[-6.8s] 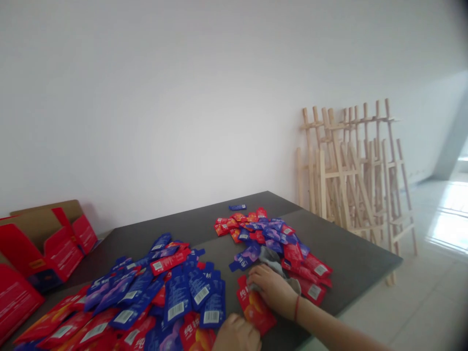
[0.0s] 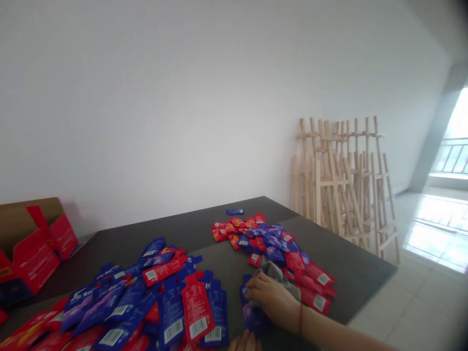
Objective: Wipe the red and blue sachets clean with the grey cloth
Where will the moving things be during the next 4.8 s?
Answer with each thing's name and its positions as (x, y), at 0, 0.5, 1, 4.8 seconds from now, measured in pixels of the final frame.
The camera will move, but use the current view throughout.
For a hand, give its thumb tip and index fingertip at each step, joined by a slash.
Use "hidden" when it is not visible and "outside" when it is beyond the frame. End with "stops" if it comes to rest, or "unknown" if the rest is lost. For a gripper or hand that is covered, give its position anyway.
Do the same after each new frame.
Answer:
right hand: (258, 302)/(245, 301) (267, 327)/(253, 326) (261, 281)/(250, 278) (264, 306)/(253, 307)

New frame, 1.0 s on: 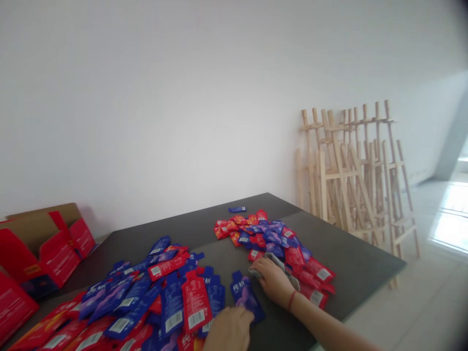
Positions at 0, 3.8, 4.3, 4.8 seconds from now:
grey cloth: (279, 267) (281, 281) stops
blue sachet: (246, 296) (252, 303) (237, 294) (170, 272)
right hand: (259, 276)/(250, 273) (262, 299)/(251, 301) (266, 289)/(250, 286) (259, 297)/(248, 290)

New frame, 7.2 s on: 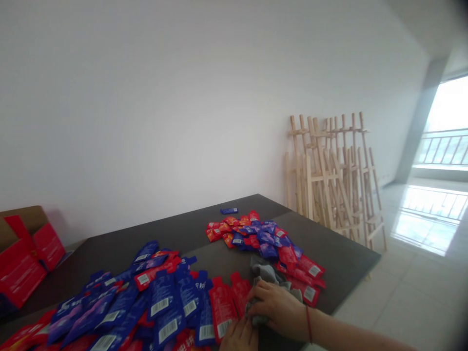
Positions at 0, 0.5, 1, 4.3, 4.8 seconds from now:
grey cloth: (268, 281) (266, 270) (270, 272) (266, 272) (264, 288)
red sachet: (241, 295) (248, 302) (246, 299) (253, 317) (236, 290)
right hand: (259, 322)/(246, 321) (247, 289)/(236, 286) (254, 289)/(243, 286) (236, 292)/(229, 293) (253, 283)/(244, 282)

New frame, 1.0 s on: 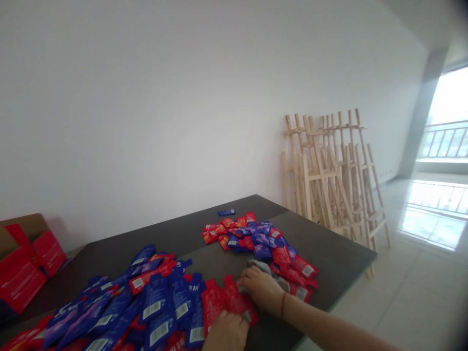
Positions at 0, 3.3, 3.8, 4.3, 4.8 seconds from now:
grey cloth: (265, 273) (260, 274) (257, 290) (263, 288) (267, 291)
red sachet: (213, 304) (213, 304) (213, 304) (201, 292) (196, 286)
red sachet: (240, 301) (247, 319) (230, 292) (219, 283) (209, 275)
right hand: (248, 290)/(237, 288) (230, 294)/(224, 295) (247, 285)/(238, 284) (234, 322)/(224, 312) (232, 324)/(224, 314)

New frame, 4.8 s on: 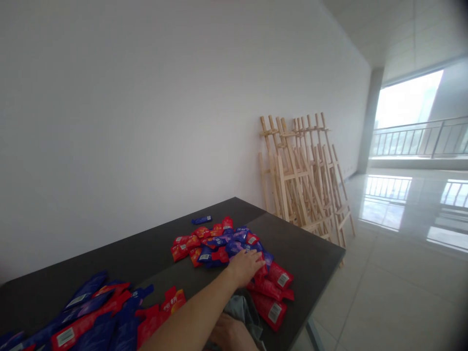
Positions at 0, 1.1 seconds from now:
grey cloth: (243, 312) (225, 333)
red sachet: (259, 269) (205, 319)
left hand: (252, 274)/(264, 263) (204, 313)/(211, 313)
right hand: outside (220, 320)/(209, 315)

